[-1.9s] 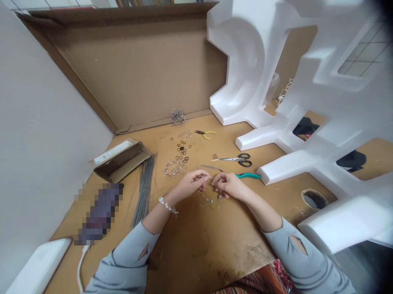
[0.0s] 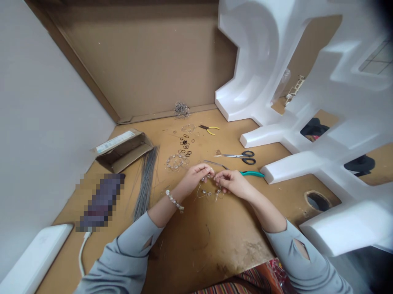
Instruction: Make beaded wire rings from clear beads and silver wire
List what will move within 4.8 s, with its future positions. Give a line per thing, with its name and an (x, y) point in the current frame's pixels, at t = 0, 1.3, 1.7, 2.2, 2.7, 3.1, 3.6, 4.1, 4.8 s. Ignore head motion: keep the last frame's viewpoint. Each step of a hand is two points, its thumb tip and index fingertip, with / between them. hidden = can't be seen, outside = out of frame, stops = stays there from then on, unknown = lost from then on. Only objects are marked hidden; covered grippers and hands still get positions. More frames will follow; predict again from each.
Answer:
silver wire ring with clear beads: (210, 187) (202, 180) (203, 183) (204, 184) (204, 185) (205, 185) (206, 186) (204, 183) (201, 182)
green-handled needle-nose pliers: (244, 173) (250, 178) (243, 182) (243, 184) (244, 187) (246, 188) (247, 190) (245, 183) (243, 185)
left hand: (211, 169)/(213, 174) (202, 162)/(207, 168) (203, 163)/(208, 170) (204, 164)/(209, 173) (200, 165)/(208, 172) stops
right hand: (216, 180)/(216, 183) (256, 188)/(249, 172) (252, 187)/(247, 173) (251, 190)/(249, 176) (252, 191)/(251, 177) (257, 193)/(254, 178) (261, 195)/(256, 179) (261, 187)/(255, 170) (257, 190)/(252, 172)

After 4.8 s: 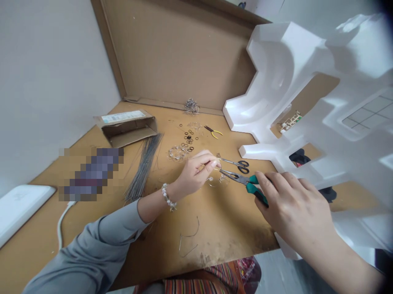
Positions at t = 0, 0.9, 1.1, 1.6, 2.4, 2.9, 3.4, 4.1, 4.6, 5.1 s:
silver wire ring with clear beads: (215, 175) (215, 176) (216, 176) (216, 176) (220, 175) (221, 174) (214, 176) (213, 185) (216, 190) (231, 188)
green-handled needle-nose pliers: (251, 185) (252, 186) (253, 187) (253, 186) (261, 187) (263, 188) (261, 188) (225, 193) (231, 199) (231, 199)
left hand: (217, 162)/(221, 169) (215, 163)/(222, 168) (215, 164)/(221, 170) (214, 162)/(220, 167) (218, 157)/(221, 160) (219, 157)/(220, 161) (217, 159)/(215, 161) (219, 164)/(219, 166) (224, 171)/(223, 173) (225, 177)/(224, 173)
right hand: (259, 191)/(258, 176) (259, 191)/(262, 181) (260, 192)/(263, 184) (261, 190)/(262, 180) (269, 192)/(264, 184) (270, 196)/(261, 185) (268, 196)/(259, 181) (226, 198)/(226, 187) (242, 181)/(238, 182) (253, 177)/(250, 180)

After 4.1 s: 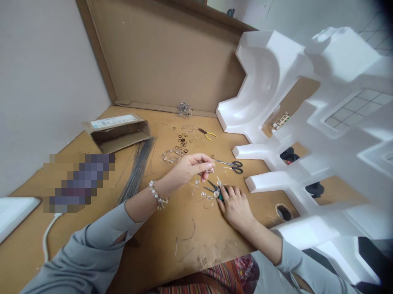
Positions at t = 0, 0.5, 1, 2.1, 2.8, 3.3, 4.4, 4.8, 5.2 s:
silver wire ring with clear beads: (206, 187) (210, 192) (224, 188) (216, 190) (223, 193) (222, 194) (220, 192) (220, 192) (212, 184)
green-handled needle-nose pliers: (220, 194) (224, 199) (224, 199) (224, 199) (224, 199) (224, 199) (224, 199) (224, 196) (249, 185)
left hand: (211, 166)/(211, 168) (217, 172)/(216, 174) (218, 178)/(217, 174) (220, 174)/(219, 178) (223, 185)/(221, 181) (223, 184)/(221, 181) (221, 183)/(219, 181) (219, 182)/(218, 181) (211, 177)/(212, 177)
right hand: (220, 199)/(221, 188) (234, 181)/(230, 182) (243, 177)/(242, 180) (230, 182)/(226, 188) (233, 177)/(231, 180) (233, 176)/(231, 178) (230, 210)/(230, 190) (229, 206)/(228, 191) (250, 195)/(247, 183)

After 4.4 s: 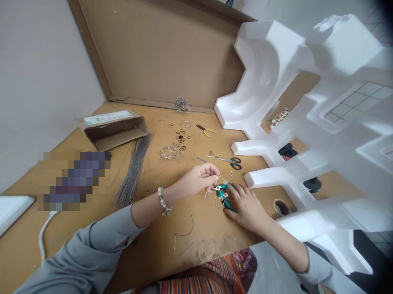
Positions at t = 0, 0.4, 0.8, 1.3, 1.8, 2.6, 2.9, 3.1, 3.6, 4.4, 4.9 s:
silver wire ring with clear beads: (219, 188) (218, 188) (210, 180) (211, 178) (210, 176) (209, 181) (209, 181) (210, 181) stops
green-handled needle-nose pliers: (223, 194) (223, 191) (247, 181) (246, 185) (244, 186) (241, 189) (241, 190) (242, 190) stops
left hand: (219, 178)/(217, 176) (217, 177)/(216, 176) (209, 173)/(211, 173) (207, 173)/(209, 175) (206, 174)/(209, 176) (205, 174)/(208, 176) (206, 175)/(208, 176) (206, 175)/(209, 176) (212, 169)/(214, 177) (212, 175)/(213, 180) (211, 174)/(212, 180)
right hand: (228, 206)/(228, 186) (227, 201)/(226, 187) (248, 190)/(246, 179) (255, 192)/(252, 176) (253, 194)/(250, 182) (250, 197)/(248, 183) (249, 196)/(249, 184) (250, 196)/(250, 184) (255, 197)/(254, 187) stops

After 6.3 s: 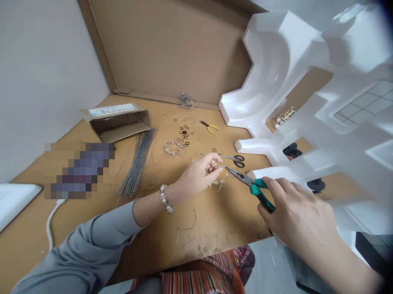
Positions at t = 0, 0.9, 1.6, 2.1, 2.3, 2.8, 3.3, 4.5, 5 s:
silver wire ring with clear beads: (218, 177) (216, 185) (216, 184) (219, 181) (219, 182) (219, 181) (220, 182) (219, 180) (218, 173)
left hand: (220, 168)/(222, 165) (218, 175)/(220, 173) (221, 172)/(220, 173) (219, 172)/(221, 173) (219, 172)/(222, 172) (219, 172)/(222, 172) (219, 172)/(221, 171) (217, 173)/(220, 171) (214, 166)/(217, 166)

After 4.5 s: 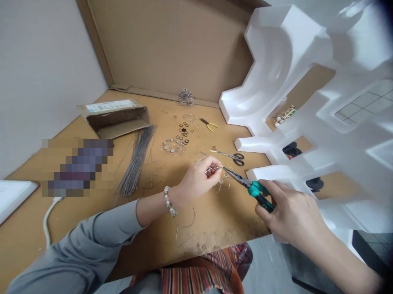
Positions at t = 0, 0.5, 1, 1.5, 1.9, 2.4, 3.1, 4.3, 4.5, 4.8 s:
silver wire ring with clear beads: (219, 178) (218, 171) (218, 171) (219, 170) (217, 170) (216, 170) (214, 171) (211, 174) (211, 176) (214, 175)
green-handled needle-nose pliers: (254, 189) (261, 188) (259, 188) (254, 192) (252, 192) (249, 189) (248, 189) (251, 185) (246, 183) (232, 185)
left hand: (217, 171)/(220, 169) (214, 164)/(216, 165) (213, 166)/(216, 167) (215, 167)/(217, 169) (216, 169)/(220, 172) (215, 168)/(218, 171) (214, 168)/(218, 170) (214, 165)/(212, 165) (216, 162)/(211, 162) (218, 164)/(212, 162)
right hand: (262, 199)/(258, 182) (269, 198)/(265, 180) (265, 199)/(261, 180) (260, 203)/(258, 185) (259, 201)/(259, 186) (254, 198)/(257, 183) (255, 195)/(256, 183) (256, 194)/(257, 177) (250, 192)/(251, 178) (232, 190)/(235, 182)

